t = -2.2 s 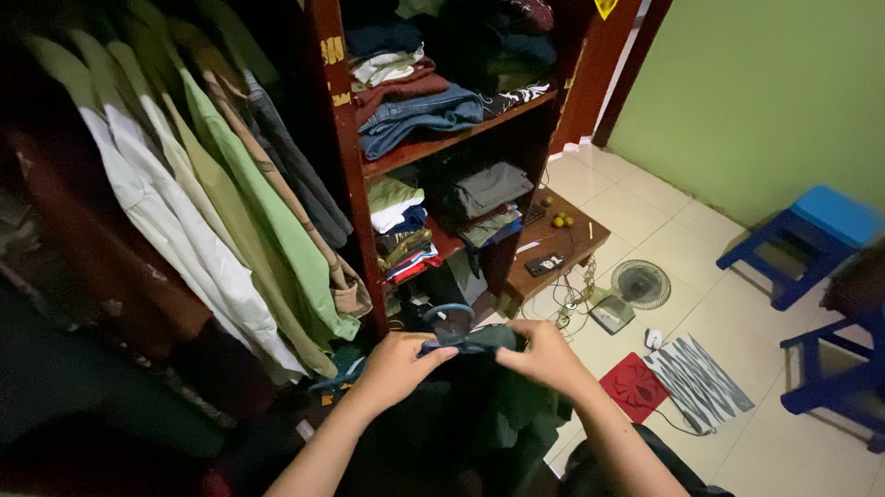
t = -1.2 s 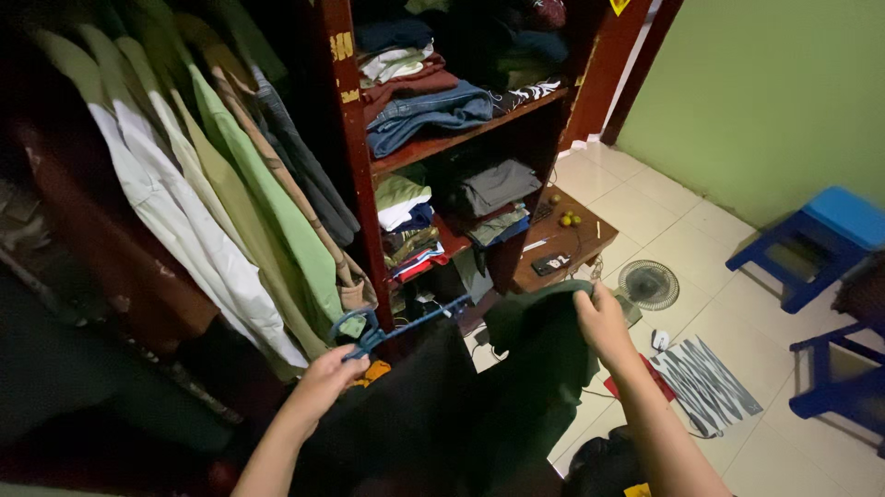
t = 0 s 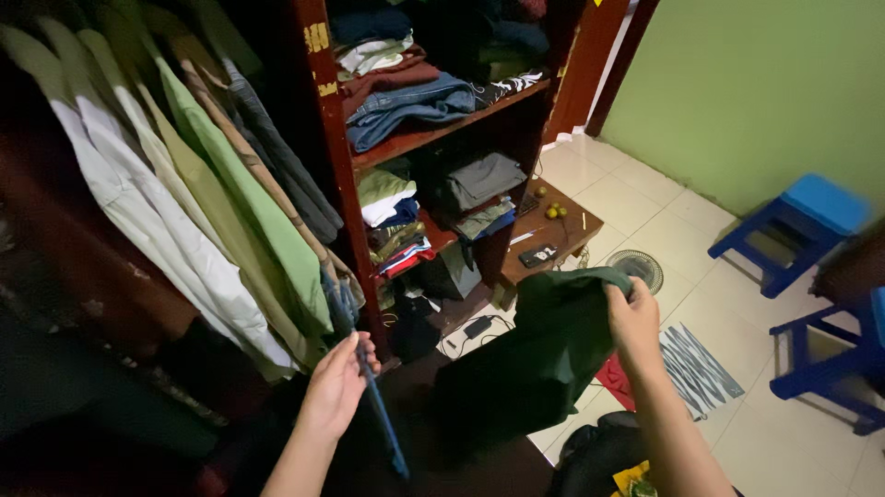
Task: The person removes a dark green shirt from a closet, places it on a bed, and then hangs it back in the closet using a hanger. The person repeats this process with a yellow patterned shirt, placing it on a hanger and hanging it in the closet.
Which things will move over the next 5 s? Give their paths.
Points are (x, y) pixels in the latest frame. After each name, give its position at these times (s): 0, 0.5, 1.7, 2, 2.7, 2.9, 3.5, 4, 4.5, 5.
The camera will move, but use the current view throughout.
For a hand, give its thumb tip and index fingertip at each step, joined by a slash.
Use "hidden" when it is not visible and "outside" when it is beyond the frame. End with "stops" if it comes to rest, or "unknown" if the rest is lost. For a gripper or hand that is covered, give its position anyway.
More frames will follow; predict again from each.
dark green collared shirt: (532, 362) (535, 387) (477, 430) (474, 430) (475, 434) (476, 432) (502, 399) (486, 407) (476, 415) (468, 408)
blue plastic hanger: (357, 345) (363, 342) (412, 353) (423, 352) (429, 371) (425, 376) (409, 399) (431, 406) (440, 405) (439, 417)
left hand: (350, 337)/(366, 337) (366, 342)/(382, 335) (419, 355)/(432, 351) (423, 371)/(440, 369) (439, 385)/(429, 385) (433, 392)/(421, 397) (386, 380)/(395, 401) (428, 386)/(416, 364) (428, 374)/(426, 354) (420, 374)/(429, 369)
right hand: (609, 281)/(606, 282) (555, 305)/(557, 298) (466, 389)/(476, 358) (472, 392)/(487, 364) (490, 406)/(491, 377) (483, 399)/(493, 372) (495, 346)/(503, 326) (467, 327)/(492, 315) (440, 351)/(464, 336) (482, 357)/(464, 327)

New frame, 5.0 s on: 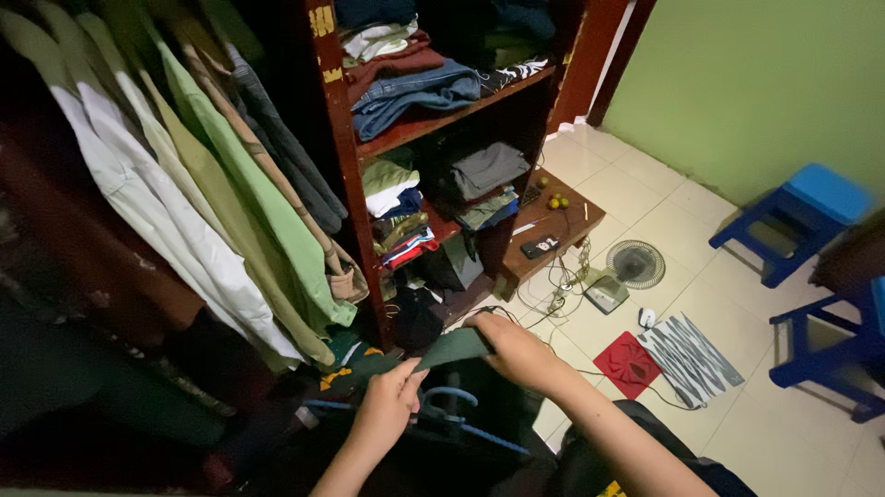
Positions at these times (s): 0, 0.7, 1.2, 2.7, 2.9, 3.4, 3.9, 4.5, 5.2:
dark green collared shirt: (470, 407) (459, 423) (468, 413) (440, 413) (440, 412) (441, 412) (450, 416) (437, 424) (450, 428)
blue plastic hanger: (440, 416) (413, 404) (389, 376) (380, 358) (382, 356) (377, 358) (400, 356) (408, 353) (419, 359)
left hand: (422, 372)/(431, 367) (394, 367)/(404, 360) (372, 361)/(379, 352) (364, 335)/(377, 329) (362, 340)/(374, 325) (365, 334)/(374, 332) (382, 333)/(391, 330) (392, 337)/(398, 343) (395, 337)/(406, 339)
right hand: (485, 356)/(467, 325) (507, 365)/(510, 368) (542, 332)/(553, 333) (490, 377)/(495, 319) (499, 379)/(498, 345) (539, 368)/(540, 360) (498, 361)/(501, 337) (471, 362)/(481, 349) (451, 387)/(461, 346)

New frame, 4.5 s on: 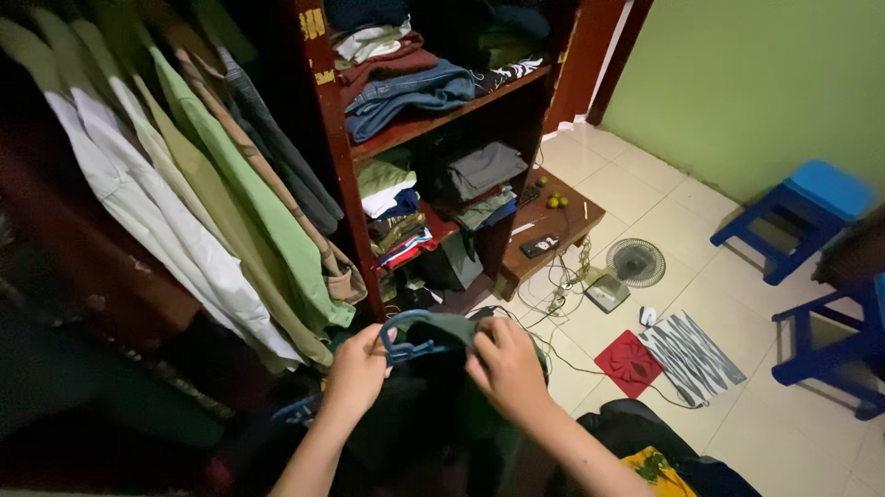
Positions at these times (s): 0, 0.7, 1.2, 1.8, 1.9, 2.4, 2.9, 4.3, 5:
dark green collared shirt: (436, 421) (448, 424) (455, 429) (468, 426) (469, 427) (470, 426) (471, 424) (472, 402) (472, 399)
blue plastic hanger: (407, 351) (418, 356) (425, 364) (448, 371) (449, 373) (449, 377) (478, 370) (518, 342) (518, 335)
left hand: (391, 334)/(397, 341) (394, 334)/(405, 337) (405, 342)/(413, 343) (416, 354)/(408, 344) (406, 354)/(407, 339) (399, 361)/(407, 341) (398, 361)/(394, 358) (355, 315)/(355, 303) (361, 302)/(360, 292)
right hand: (470, 359)/(479, 346) (450, 383)/(459, 343) (448, 381)/(465, 338) (479, 382)/(488, 348) (482, 382)/(490, 355) (484, 385)/(502, 362) (509, 377)/(512, 349) (547, 355)/(551, 339) (547, 352)/(557, 341)

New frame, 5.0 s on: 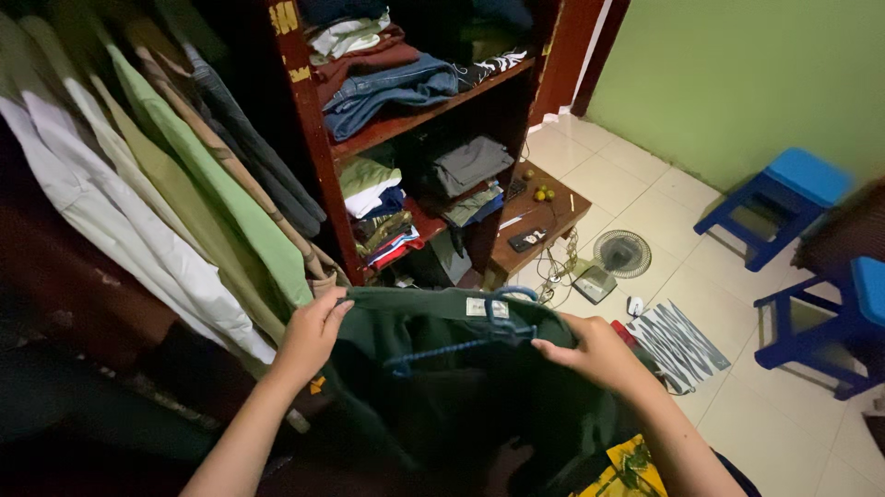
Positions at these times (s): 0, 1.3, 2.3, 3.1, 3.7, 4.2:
dark green collared shirt: (463, 398) (483, 396) (478, 414) (472, 399) (458, 390) (474, 402)
blue plastic hanger: (507, 331) (532, 310) (486, 340) (461, 320) (435, 316) (425, 310)
left hand: (347, 304)/(346, 294) (403, 344)/(392, 317) (438, 367)/(435, 353) (420, 356)/(416, 349) (395, 350)/(390, 344) (382, 342)/(382, 331)
right hand: (537, 348)/(546, 335) (550, 330)/(559, 315) (514, 354)/(521, 334) (519, 357)/(537, 344) (560, 333)/(578, 320) (582, 326)/(601, 325)

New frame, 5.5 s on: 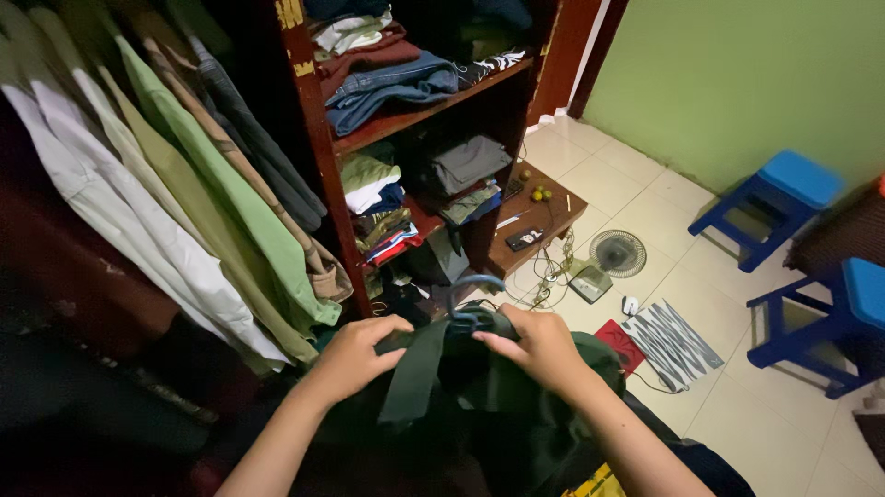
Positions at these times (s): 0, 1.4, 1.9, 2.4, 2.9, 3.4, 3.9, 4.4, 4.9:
dark green collared shirt: (463, 414) (481, 405) (450, 410) (422, 410) (358, 425) (275, 452) (175, 476) outside outside
blue plastic hanger: (469, 320) (504, 316) (475, 318) (434, 321) (358, 335) (270, 368) (161, 385) (40, 415) outside
left hand: (404, 354)/(406, 330) (359, 339)/(362, 332) (432, 364)/(400, 352) (388, 367)/(362, 369) (311, 397)/(283, 403) (215, 434)/(181, 458) (96, 467)/outside outside outside
right hand: (480, 339)/(501, 328) (515, 335)/(538, 325) (489, 333)/(511, 322) (446, 335)/(455, 312) (398, 332)/(410, 314) (310, 377)/(338, 343) (210, 391)/(237, 354) (105, 408)/(146, 370) (31, 418)/(73, 372)

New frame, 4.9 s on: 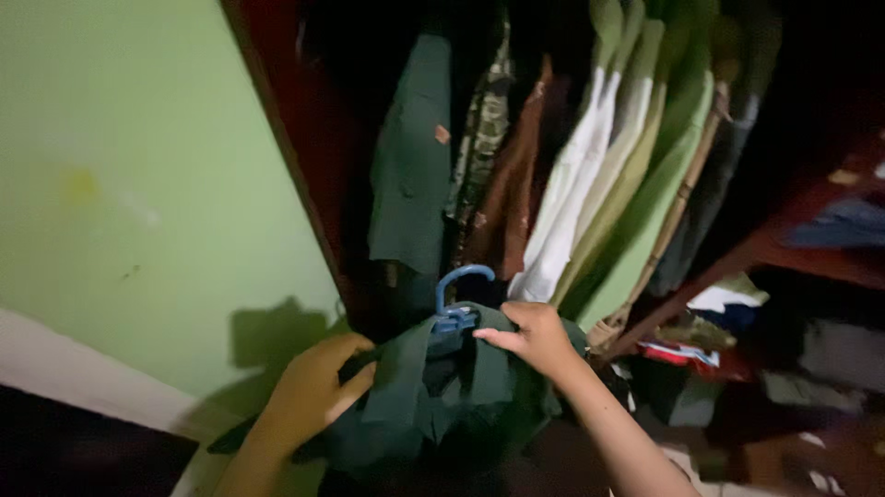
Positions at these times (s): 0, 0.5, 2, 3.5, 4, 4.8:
dark green collared shirt: (436, 407) (412, 384) (368, 340) (412, 185) (418, 140) (408, 93)
blue plastic hanger: (454, 318) (406, 299) (292, 272) (393, 67) outside hidden
left hand: (374, 369)/(371, 347) (335, 372)/(318, 374) (287, 368)/(283, 395) (373, 155)/(373, 159) (391, 84)/(387, 93) outside
right hand: (480, 336)/(514, 325) (431, 313)/(462, 293) (459, 151)/(443, 142) (482, 158)/(467, 150) (468, 158)/(465, 135) (519, 89)/(520, 68)

